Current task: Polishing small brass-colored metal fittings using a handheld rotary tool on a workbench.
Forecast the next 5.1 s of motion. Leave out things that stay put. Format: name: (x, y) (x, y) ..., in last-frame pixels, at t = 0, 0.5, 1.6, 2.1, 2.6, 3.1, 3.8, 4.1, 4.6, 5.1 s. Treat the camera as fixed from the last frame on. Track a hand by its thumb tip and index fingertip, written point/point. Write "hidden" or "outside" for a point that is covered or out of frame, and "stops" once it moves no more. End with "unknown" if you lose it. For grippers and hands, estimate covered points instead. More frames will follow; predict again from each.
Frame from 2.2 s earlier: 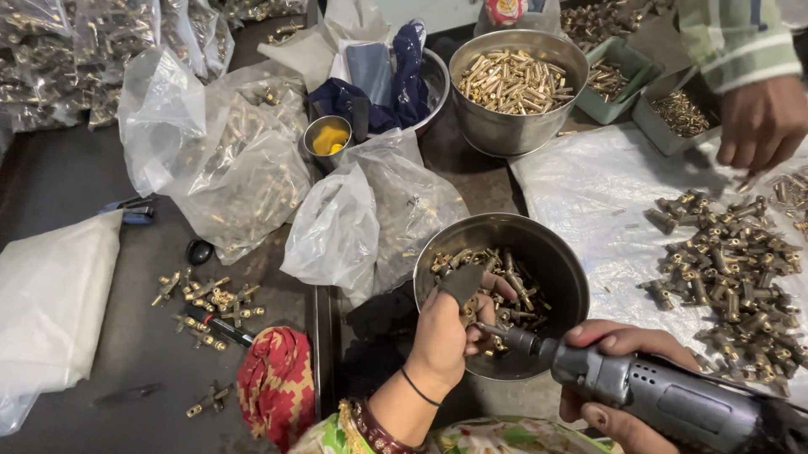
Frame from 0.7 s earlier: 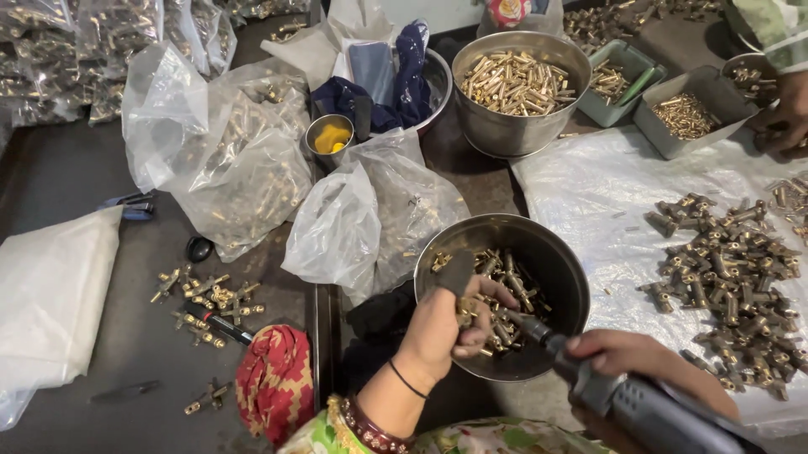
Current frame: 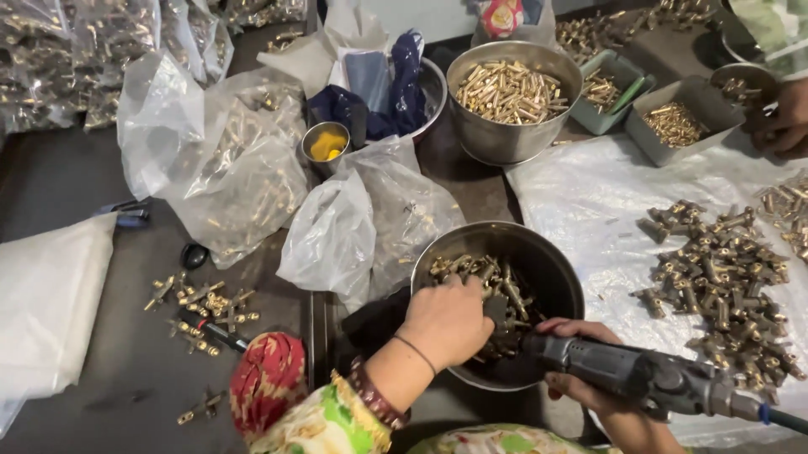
grey handheld rotary tool: (625, 372) (609, 364) (614, 372) (618, 392) (644, 400) (646, 378) (650, 377) (653, 383) (653, 365) (636, 360)
small brass fitting: hidden hidden hidden (446, 315) (463, 324) (455, 332) (456, 339) (461, 340) (451, 309) hidden
left hand: (481, 316)/(468, 292) (401, 262)/(409, 224) (446, 281)/(443, 272) (445, 277)/(452, 279) (460, 287)/(480, 288) (459, 293)/(473, 285) (460, 297)/(475, 285) (468, 298)/(485, 289) (452, 267)/(466, 262) (496, 308)/(500, 277)
right hand: (552, 377)/(560, 334) (555, 380)/(556, 335) (550, 398)/(548, 343) (559, 407)/(561, 353) (571, 419)/(590, 361) (602, 409)/(605, 340) (606, 406)/(604, 336) (608, 409)/(605, 340) (603, 379)/(616, 324) (571, 365)/(581, 323)

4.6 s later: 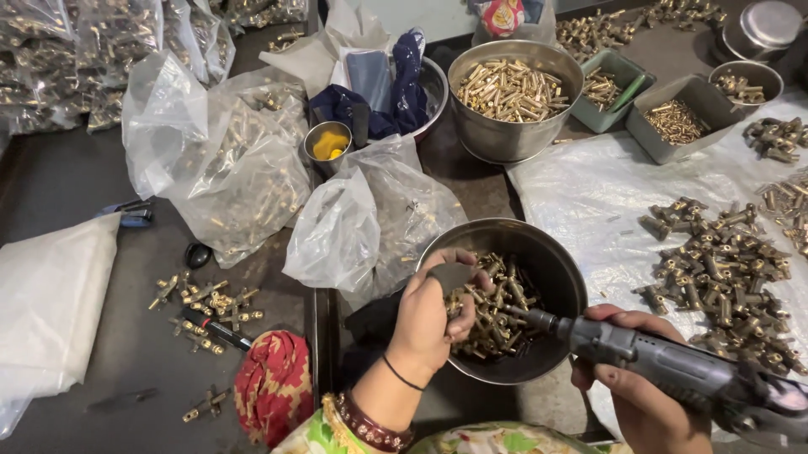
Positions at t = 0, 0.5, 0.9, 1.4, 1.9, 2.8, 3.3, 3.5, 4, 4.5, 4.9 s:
grey handheld rotary tool: (656, 362) (639, 357) (639, 359) (644, 357) (633, 351) (630, 354) (651, 374) (666, 389) (652, 400) (654, 411) (653, 395)
small brass fitting: hidden hidden hidden hidden hidden hidden (462, 310) (481, 307) (474, 320) (468, 323) (466, 326)
left hand: (455, 265)/(469, 260) (499, 306)/(503, 274) (494, 334)/(488, 322) (323, 163)/(336, 167) (463, 304)/(475, 288) (442, 309)/(460, 291) (461, 270)/(478, 283) (469, 290)/(491, 274) (467, 281)/(481, 310) (460, 281)/(489, 317) (461, 287)/(493, 313)
right hand: (607, 375)/(619, 321) (574, 362)/(584, 320) (574, 362)/(584, 324) (578, 364)/(588, 323) (577, 363)/(584, 323) (573, 365)/(578, 323) (588, 395)/(598, 338) (593, 404)/(616, 345) (577, 410)/(597, 356) (586, 417)/(598, 357) (577, 415)/(600, 352)

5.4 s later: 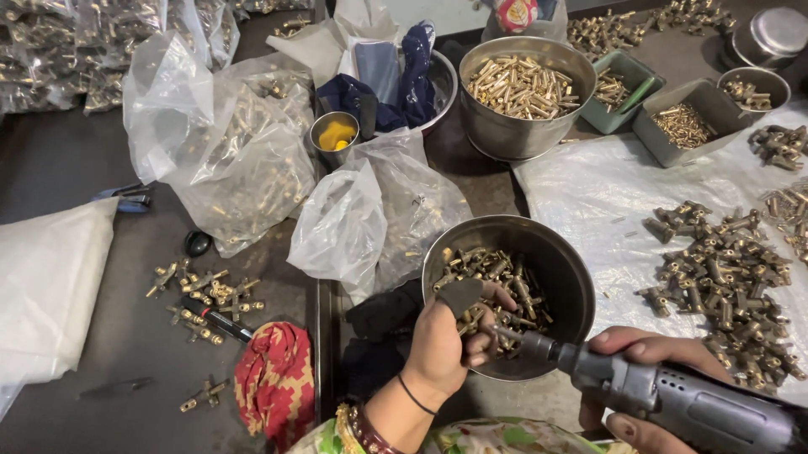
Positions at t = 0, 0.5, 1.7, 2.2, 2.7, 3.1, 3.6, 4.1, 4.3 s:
grey handheld rotary tool: (682, 401) (670, 398) (686, 406) (637, 397) (621, 377) (619, 376) stops
small brass fitting: hidden hidden hidden hidden hidden hidden (481, 292) (472, 315) (476, 315)
left hand: (469, 280)/(503, 303) (475, 282)/(513, 311) (468, 269)/(515, 314) (504, 321)/(488, 304) (319, 179)/(312, 197) (465, 291)/(471, 279) (472, 301)/(478, 281) (488, 290)/(504, 283) (478, 281)/(495, 276)
right hand: (609, 413)/(634, 353) (599, 414)/(619, 352) (607, 416)/(625, 361) (557, 391)/(571, 344) (555, 393)/(563, 346) (560, 389)/(562, 340) (554, 396)/(557, 346) stops

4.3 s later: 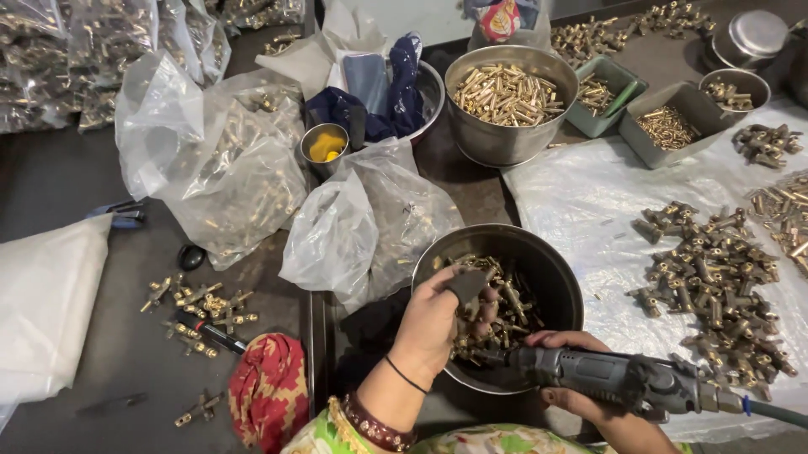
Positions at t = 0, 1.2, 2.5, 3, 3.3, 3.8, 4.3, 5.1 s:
grey handheld rotary tool: (606, 376) (649, 394) (607, 363) (614, 368) (618, 372) (636, 380) (637, 400) (632, 356)
small brass fitting: hidden hidden hidden hidden hidden (448, 312) (463, 319) (471, 329)
left hand: (468, 282)/(485, 277) (482, 290)/(501, 316) (297, 185)/(305, 205) (472, 311)/(479, 301) (466, 309)/(467, 308) (440, 275)/(452, 286) (466, 286)/(485, 313) (466, 296)/(494, 306)
right hand: (546, 392)/(550, 342) (582, 411)/(593, 351) (553, 385)/(557, 337) (560, 393)/(559, 344) (564, 395)/(562, 342) (576, 406)/(597, 342) (572, 418)/(591, 362) (606, 371)/(587, 320)

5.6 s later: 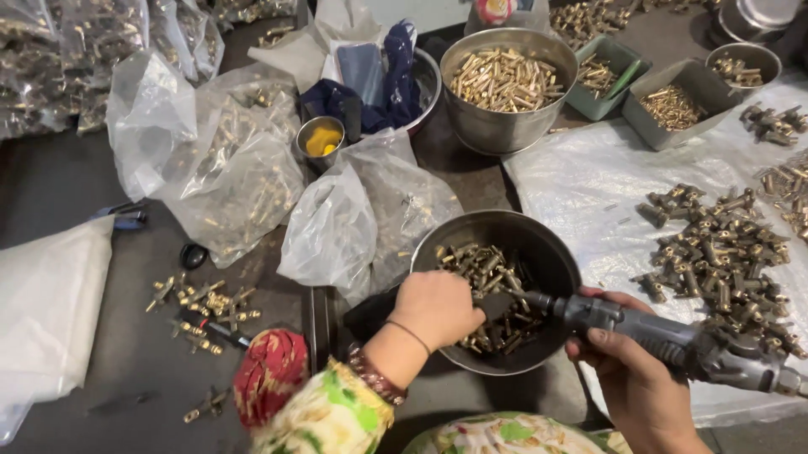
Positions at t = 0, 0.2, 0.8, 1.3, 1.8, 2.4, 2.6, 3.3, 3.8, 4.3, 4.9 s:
grey handheld rotary tool: (650, 337) (646, 342) (634, 343) (631, 356) (625, 357) (654, 387) (645, 394) (616, 420) (644, 394) (618, 381) (614, 404)
small brass fitting: hidden hidden hidden hidden (454, 318) (470, 319) (473, 319) (472, 321) hidden hidden hidden
left hand: (483, 305)/(459, 302) (485, 314)/(464, 311) (348, 206)/(359, 162) (501, 269)/(503, 257) (459, 268)/(465, 295) (461, 271)/(493, 311) (474, 284)/(500, 312) (472, 274)/(506, 320) (481, 316)/(460, 316) (304, 186)/(302, 199) (481, 309)/(490, 304)
right hand: (599, 341)/(603, 300) (593, 349)/(603, 309) (583, 352)/(587, 314) (571, 364)/(581, 320) (567, 372)/(576, 325) (583, 404)/(604, 343) (580, 411)/(603, 353) (603, 424)/(583, 407) (591, 391)/(608, 348) (564, 391)/(576, 347) (561, 406)/(567, 369)

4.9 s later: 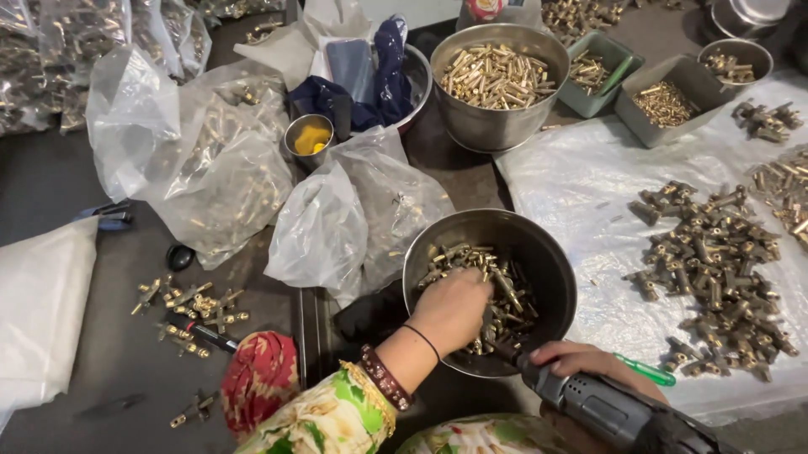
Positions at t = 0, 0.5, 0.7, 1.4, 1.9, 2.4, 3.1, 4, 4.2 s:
grey handheld rotary tool: (603, 407) (644, 384) (617, 392) (622, 364) (613, 335) (612, 335) (646, 333) (605, 373) (601, 371)
small brass fitting: hidden (449, 309) (455, 315) (439, 319) (442, 330) (443, 329) hidden hidden hidden
left hand: (471, 309)/(481, 304) (444, 271)/(458, 274) (451, 278)/(466, 293) (438, 278)/(473, 305) (438, 293)/(468, 306) (443, 311)/(467, 301) (464, 299)/(457, 293) (503, 315)/(513, 306) (512, 309)/(516, 301)
right hand: (550, 409)/(555, 372) (573, 394)/(587, 343) (551, 406)/(566, 356) (568, 398)/(577, 328) (595, 351)/(575, 305) (590, 348)/(568, 302) (600, 342)/(605, 301) (538, 386)/(546, 335) (541, 384)/(548, 336)

